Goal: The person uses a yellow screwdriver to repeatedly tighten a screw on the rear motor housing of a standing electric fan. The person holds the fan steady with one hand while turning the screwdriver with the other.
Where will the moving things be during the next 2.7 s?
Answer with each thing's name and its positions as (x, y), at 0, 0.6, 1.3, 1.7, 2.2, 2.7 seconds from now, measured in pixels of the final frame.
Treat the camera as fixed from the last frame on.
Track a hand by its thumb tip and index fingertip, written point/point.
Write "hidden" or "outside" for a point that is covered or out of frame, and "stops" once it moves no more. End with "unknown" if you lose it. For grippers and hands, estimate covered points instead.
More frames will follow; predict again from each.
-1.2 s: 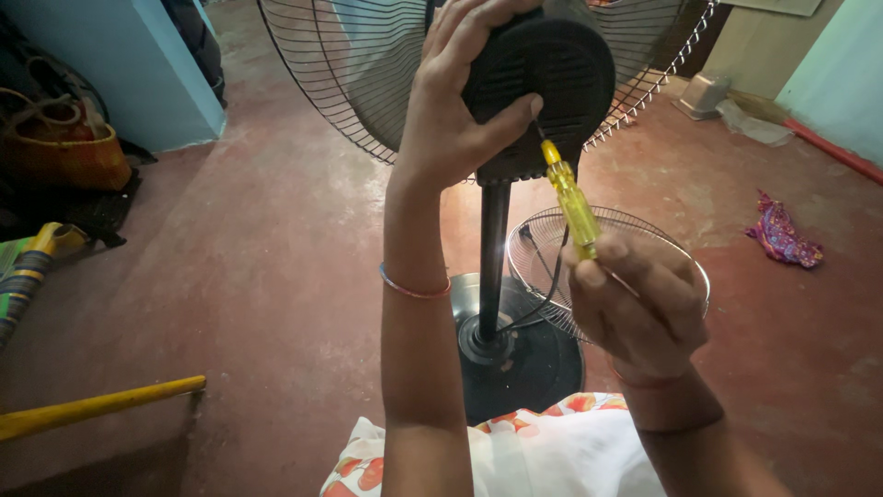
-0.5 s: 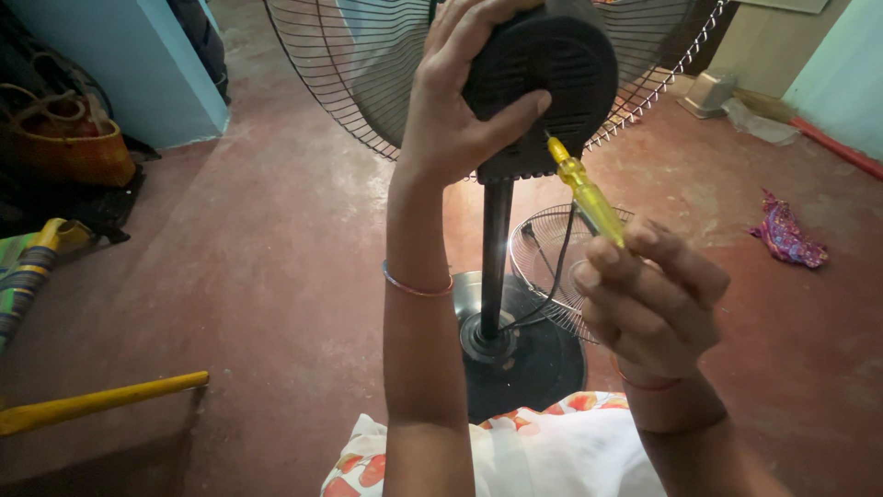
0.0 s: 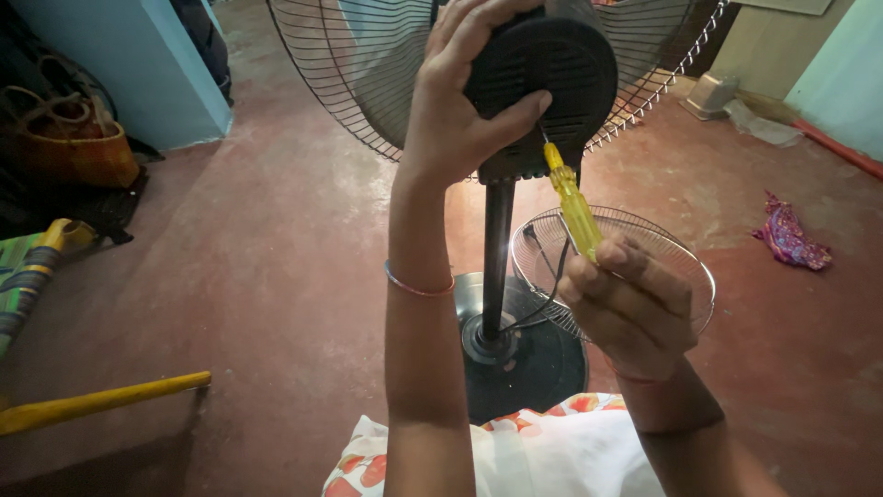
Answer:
yellow screwdriver: (570, 197) (577, 189) (572, 198) (580, 193) (554, 201) (551, 202)
left hand: (544, 99)/(523, 16) (532, 98)/(525, 17) (535, 99)/(524, 13) (517, 100)/(516, 16) (516, 98)/(510, 19) (551, 96)/(520, 14)
right hand: (573, 262)/(575, 280) (575, 264)/(585, 292) (561, 263)/(599, 271) (575, 260)/(610, 266) (539, 300)/(537, 299) (535, 300)/(544, 304)

